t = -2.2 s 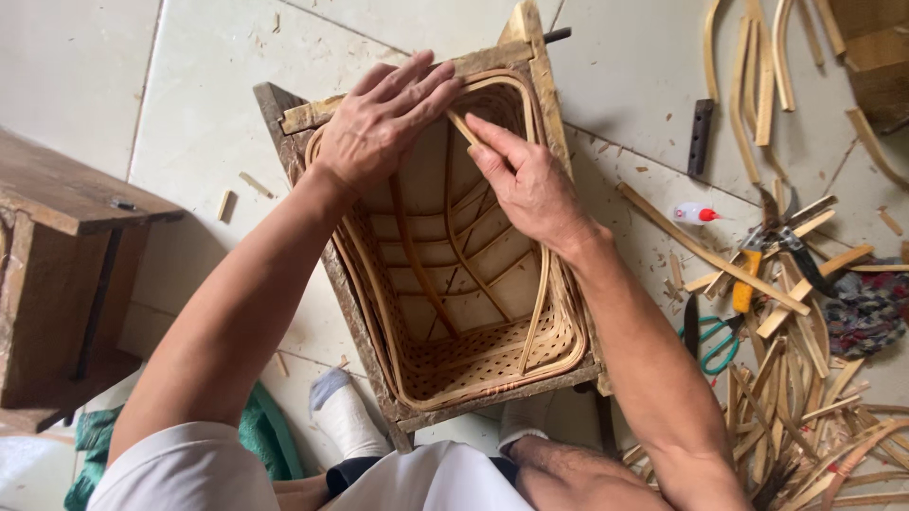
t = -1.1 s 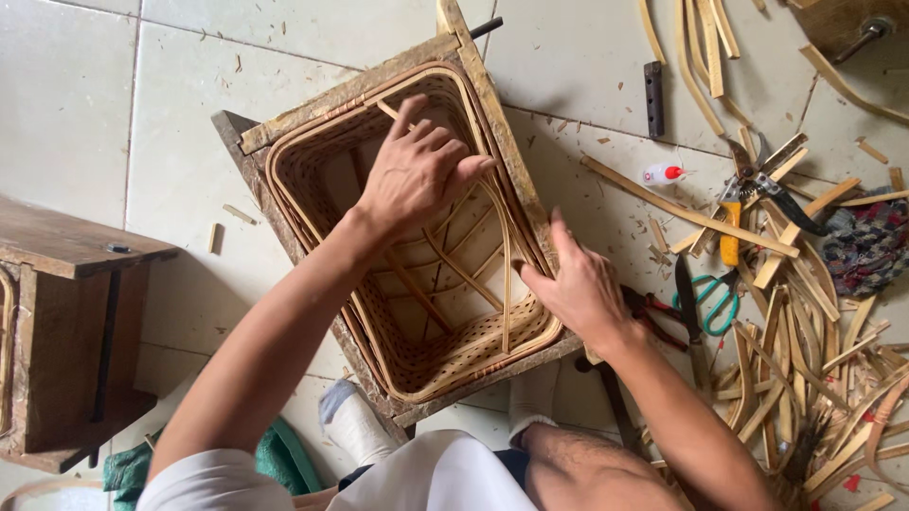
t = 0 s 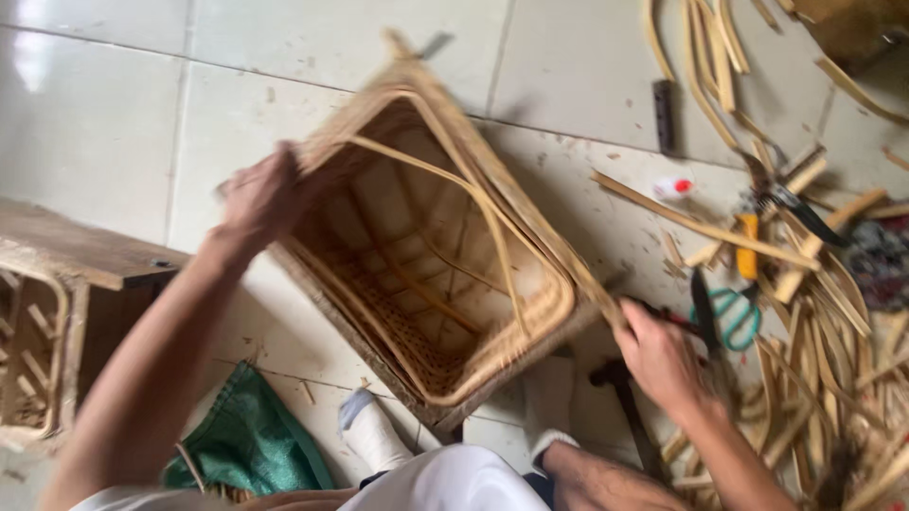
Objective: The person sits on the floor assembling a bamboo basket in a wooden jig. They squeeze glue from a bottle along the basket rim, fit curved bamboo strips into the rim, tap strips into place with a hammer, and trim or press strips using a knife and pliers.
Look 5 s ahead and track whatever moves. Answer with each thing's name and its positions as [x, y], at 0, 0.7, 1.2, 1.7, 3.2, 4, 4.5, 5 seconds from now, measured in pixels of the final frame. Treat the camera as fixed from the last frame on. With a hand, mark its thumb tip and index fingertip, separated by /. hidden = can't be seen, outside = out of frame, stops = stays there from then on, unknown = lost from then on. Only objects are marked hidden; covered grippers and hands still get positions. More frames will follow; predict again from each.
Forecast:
wooden jig with bamboo basket: [423, 244] [422, 269] [428, 274] [425, 267] [393, 275] [395, 275] [417, 267] [443, 261]
hammer: [631, 412] [631, 412] [360, 348] [335, 342] [248, 213] [285, 255] [297, 285] [276, 384]
left hand: [327, 176]/[288, 174] [285, 313]/[260, 310] [301, 308]/[269, 297] [312, 310]/[280, 294] [319, 286]/[296, 268] [326, 291]/[285, 271] [332, 302]/[300, 294] [328, 243]/[305, 236]
right hand: [617, 330]/[619, 310] [680, 403]/[699, 388] [397, 290]/[371, 319] [351, 292]/[342, 320] [295, 217]/[295, 180] [322, 271]/[312, 233] [332, 304]/[322, 268] [298, 397]/[289, 357]

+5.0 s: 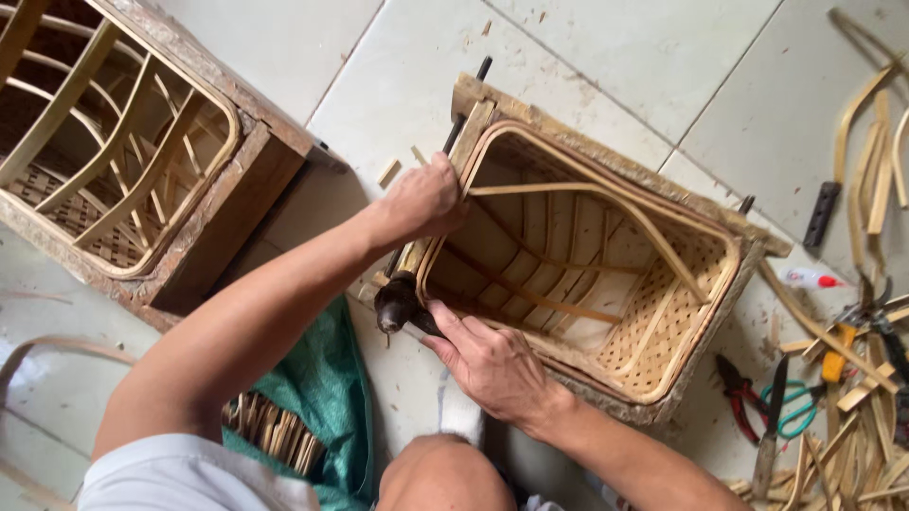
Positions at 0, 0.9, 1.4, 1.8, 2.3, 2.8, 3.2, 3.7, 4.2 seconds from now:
wooden jig with bamboo basket: [568, 258] [561, 259] [523, 261] [501, 255] [497, 252] [515, 256] [491, 249] [488, 260] [526, 260]
hammer: [419, 317] [488, 214] outside outside outside [811, 429] [737, 405] [695, 433] [695, 433]
red-handled pliers: [743, 397] [743, 397] [743, 397] [743, 397] [743, 397] [743, 397] [743, 397] [743, 397] [772, 405]
left hand: [457, 195]/[434, 178] [431, 244]/[416, 220] [538, 382]/[555, 324] [524, 386]/[536, 347] [517, 385]/[538, 346] [552, 368]/[563, 325] [645, 222]/[637, 180] [635, 222]/[626, 178] [655, 191]/[655, 179]
right hand: [430, 338]/[433, 294] [464, 250]/[468, 208] [744, 366]/[722, 361] [703, 366]/[703, 337] [672, 414]/[676, 383] [673, 432]/[682, 418] [631, 413]/[651, 403] [705, 419]/[737, 396] [753, 399]/[735, 392]

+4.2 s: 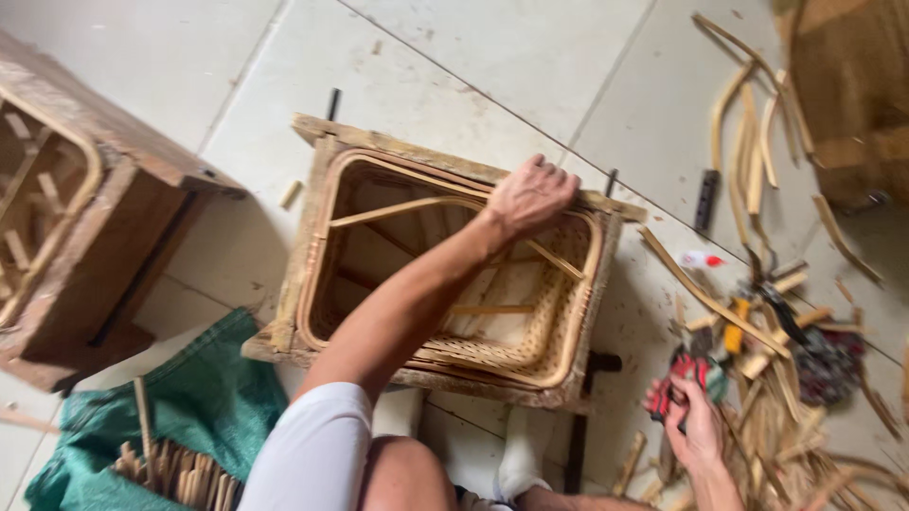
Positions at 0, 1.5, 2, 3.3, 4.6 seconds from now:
wooden jig with bamboo basket: [449, 267] [428, 290] [414, 255] [444, 251] [433, 244]
red-handled pliers: [682, 380] [583, 298] [802, 437] [827, 400] [602, 396]
dark-bladed knife: [694, 388] [694, 388] [694, 388] [694, 388] [654, 404]
left hand: [560, 190]/[559, 179] [564, 208]/[562, 198] [558, 204]/[546, 161] [514, 355]/[543, 317] [543, 348]/[533, 326]
right hand: [673, 376]/[658, 372] [579, 323]/[561, 308] [771, 490]/[730, 423] [789, 469]/[764, 410] [670, 391]/[677, 384]

